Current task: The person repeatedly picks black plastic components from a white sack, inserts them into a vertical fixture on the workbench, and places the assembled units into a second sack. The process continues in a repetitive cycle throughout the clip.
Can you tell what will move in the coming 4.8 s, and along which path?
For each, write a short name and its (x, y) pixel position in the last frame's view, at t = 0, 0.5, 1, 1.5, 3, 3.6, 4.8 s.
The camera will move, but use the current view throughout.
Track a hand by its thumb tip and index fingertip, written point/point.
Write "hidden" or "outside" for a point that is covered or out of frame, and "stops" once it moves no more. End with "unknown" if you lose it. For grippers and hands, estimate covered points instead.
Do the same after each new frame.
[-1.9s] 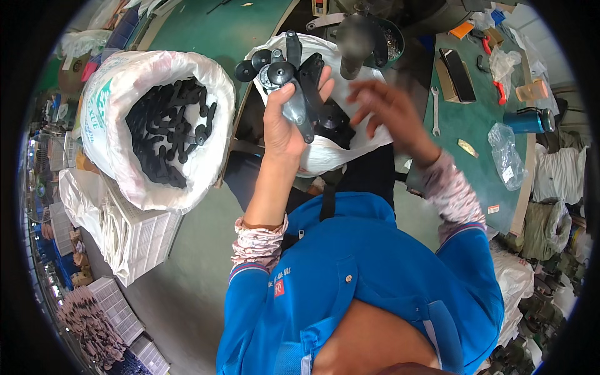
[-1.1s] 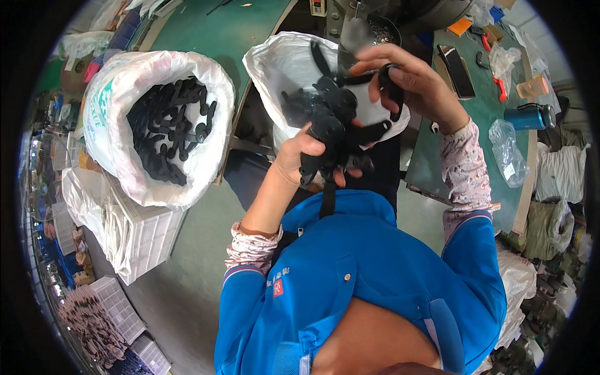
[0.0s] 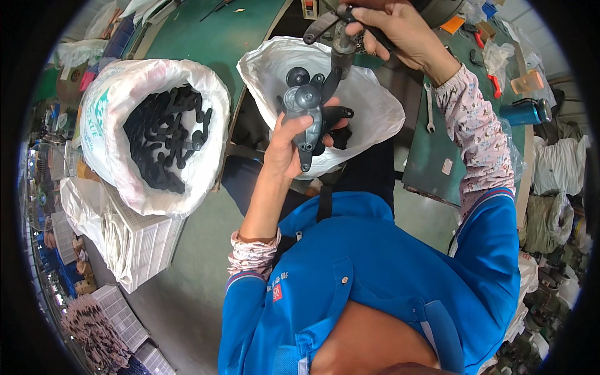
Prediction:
bunch of black plastic parts: (311, 111) (322, 112) (326, 127) (336, 143) (323, 126) (331, 136) (326, 139)
black plastic lever part: (367, 26) (316, 18) hidden hidden hidden hidden hidden
black plastic lever part: hidden (335, 95) (373, 83) (355, 100) hidden hidden hidden
left hand: (311, 115)/(322, 95) (333, 115)/(331, 99) (318, 127)/(342, 116) (329, 145)/(356, 120) (340, 126)/(332, 110) (351, 130)/(347, 118) (340, 133)/(340, 108)
right hand: (353, 1)/(342, 4) (339, 105)/(345, 97) (371, 77)/(351, 73) (366, 102)/(345, 87) (363, 123)/(359, 107) (359, 103)/(355, 96) (377, 128)/(367, 110)

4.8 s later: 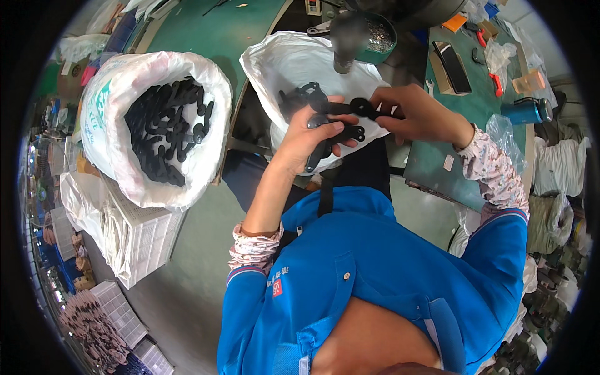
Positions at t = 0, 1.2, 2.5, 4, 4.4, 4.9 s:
bunch of black plastic parts: (329, 131) (342, 138) hidden hidden hidden hidden
black plastic lever part: hidden hidden (345, 102) (384, 25) hidden hidden
black plastic lever part: hidden hidden (327, 137) (324, 136) (319, 135) (332, 148)
left hand: (343, 126)/(343, 101) (355, 138)/(360, 110) (334, 104)/(340, 100) (317, 99)/(331, 95) (296, 99)/(318, 86) (189, 151)/(166, 124)
right hand: (381, 121)/(370, 103) (374, 58)/(359, 48) (362, 110)/(358, 94) (395, 21)/(380, 13) (324, 153)/(322, 139) (337, 165)/(339, 160)

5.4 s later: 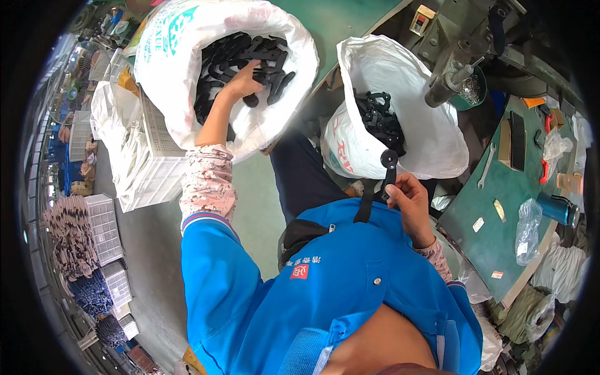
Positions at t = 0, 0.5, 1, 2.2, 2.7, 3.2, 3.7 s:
black plastic lever part: (389, 171) (395, 172) (396, 173) (400, 176) (397, 176) (402, 177) hidden
handful of black plastic parts: (267, 77) (273, 65) (281, 66) (272, 73) stops
left hand: (258, 88)/(259, 61) (273, 73)/(262, 46) (287, 87)/(273, 42) (263, 51)/(269, 41) (259, 63)/(263, 50) (285, 88)/(275, 49) (279, 85)/(273, 49)

